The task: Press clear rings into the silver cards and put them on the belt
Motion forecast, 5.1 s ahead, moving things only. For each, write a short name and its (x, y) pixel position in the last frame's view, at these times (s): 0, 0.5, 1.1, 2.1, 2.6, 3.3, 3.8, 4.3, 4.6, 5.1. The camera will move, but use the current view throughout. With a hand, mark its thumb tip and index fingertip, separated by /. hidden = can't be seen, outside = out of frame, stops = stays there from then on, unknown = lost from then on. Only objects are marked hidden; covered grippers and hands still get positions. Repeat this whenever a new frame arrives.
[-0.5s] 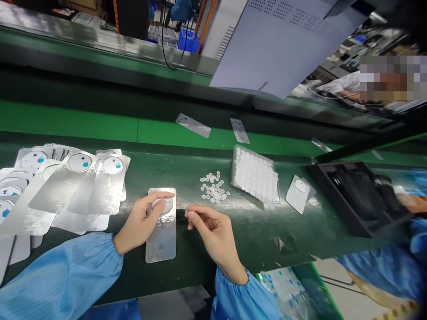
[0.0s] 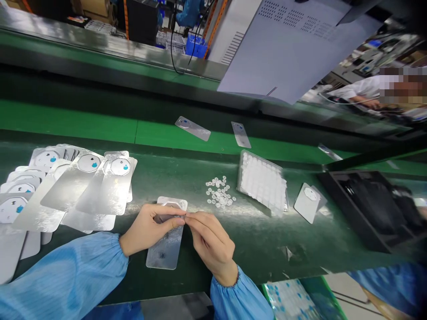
silver card: (166, 236) (165, 237) (166, 239) (167, 237) (167, 237) (167, 237) (212, 175) (222, 122) stops
silver card: (193, 128) (193, 128) (193, 128) (193, 128) (193, 128) (193, 128) (193, 128) (122, 109) (116, 90) (90, 177)
left hand: (185, 219)/(188, 215) (185, 220)/(187, 216) (186, 225)/(189, 219) (180, 224)/(184, 195) (180, 223)/(178, 185) (180, 212)/(171, 182) (160, 167)/(160, 151) (125, 119)/(103, 93) (114, 95)/(105, 81) (135, 132)/(129, 110)
right hand: (191, 223)/(181, 220) (186, 218)/(183, 224) (187, 220)/(186, 229) (184, 219)/(181, 227) (182, 218)/(180, 225) (185, 216)/(187, 214) (214, 177)/(209, 188) (201, 154)/(200, 152) (194, 164)/(187, 165) (176, 197)/(168, 196)

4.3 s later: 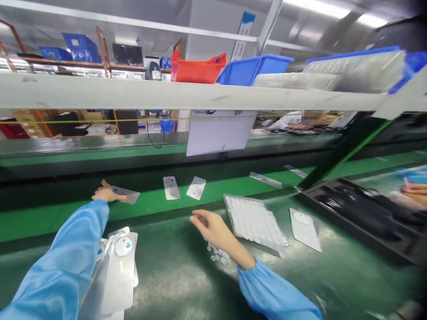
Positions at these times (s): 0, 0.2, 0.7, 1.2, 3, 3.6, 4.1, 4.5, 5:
silver card: (125, 195) (120, 186) (102, 268) stops
silver card: (171, 188) (171, 188) (171, 188) hidden (191, 309) (183, 308) (184, 303) (191, 302) (183, 312)
left hand: (127, 200)/(110, 185) (119, 189)/(112, 179) (136, 212)/(130, 194) unknown
right hand: (191, 218)/(190, 215) (186, 231)/(182, 231) (181, 270)/(175, 271) (186, 278)/(178, 275) (189, 276)/(181, 275) (188, 279)/(185, 281) (212, 270)/(212, 280) outside (227, 264)/(222, 265)

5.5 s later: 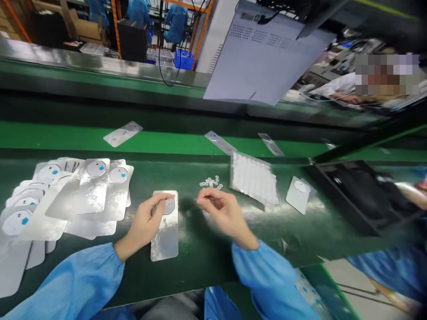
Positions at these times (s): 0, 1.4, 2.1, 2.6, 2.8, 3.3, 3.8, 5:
silver card: (165, 226) (174, 226) (171, 232) (132, 132) (15, 131) stops
silver card: (220, 142) (220, 142) (220, 142) (220, 142) (225, 143) (247, 149) (163, 236) (165, 243)
small clear ring: (198, 201) (177, 207) (178, 213) hidden hidden hidden hidden hidden
left hand: (168, 202)/(173, 193) (178, 215)/(178, 196) (178, 213)/(168, 189) (160, 113)/(150, 99) unknown
right hand: (200, 199)/(199, 204) (178, 210)/(177, 214) (178, 211)/(185, 216) (182, 215)/(178, 225) (187, 209)/(179, 222) (216, 193)/(208, 178) (172, 232)/(167, 243) (181, 220)/(174, 218)

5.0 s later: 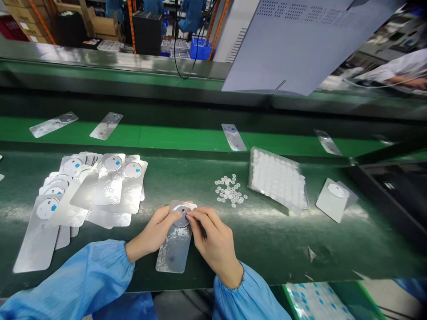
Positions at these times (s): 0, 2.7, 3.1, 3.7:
silver card: (175, 237) (177, 193) (180, 218) (177, 226)
left hand: (185, 212)/(195, 209) (185, 210)/(178, 210) (186, 208)/(186, 199) (185, 201)/(189, 203)

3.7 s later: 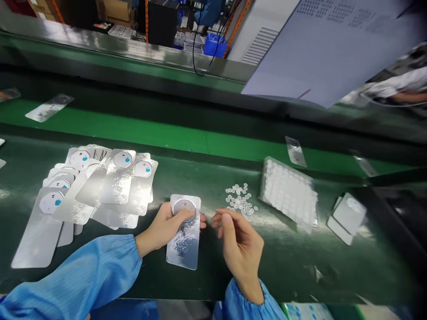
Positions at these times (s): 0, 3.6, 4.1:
silver card: (183, 231) (182, 214) (186, 227)
left hand: (199, 209)/(201, 211) (197, 204)/(184, 183) (207, 223)/(200, 199)
right hand: (221, 215)/(212, 212) (217, 214)/(205, 203) (204, 217)/(213, 217)

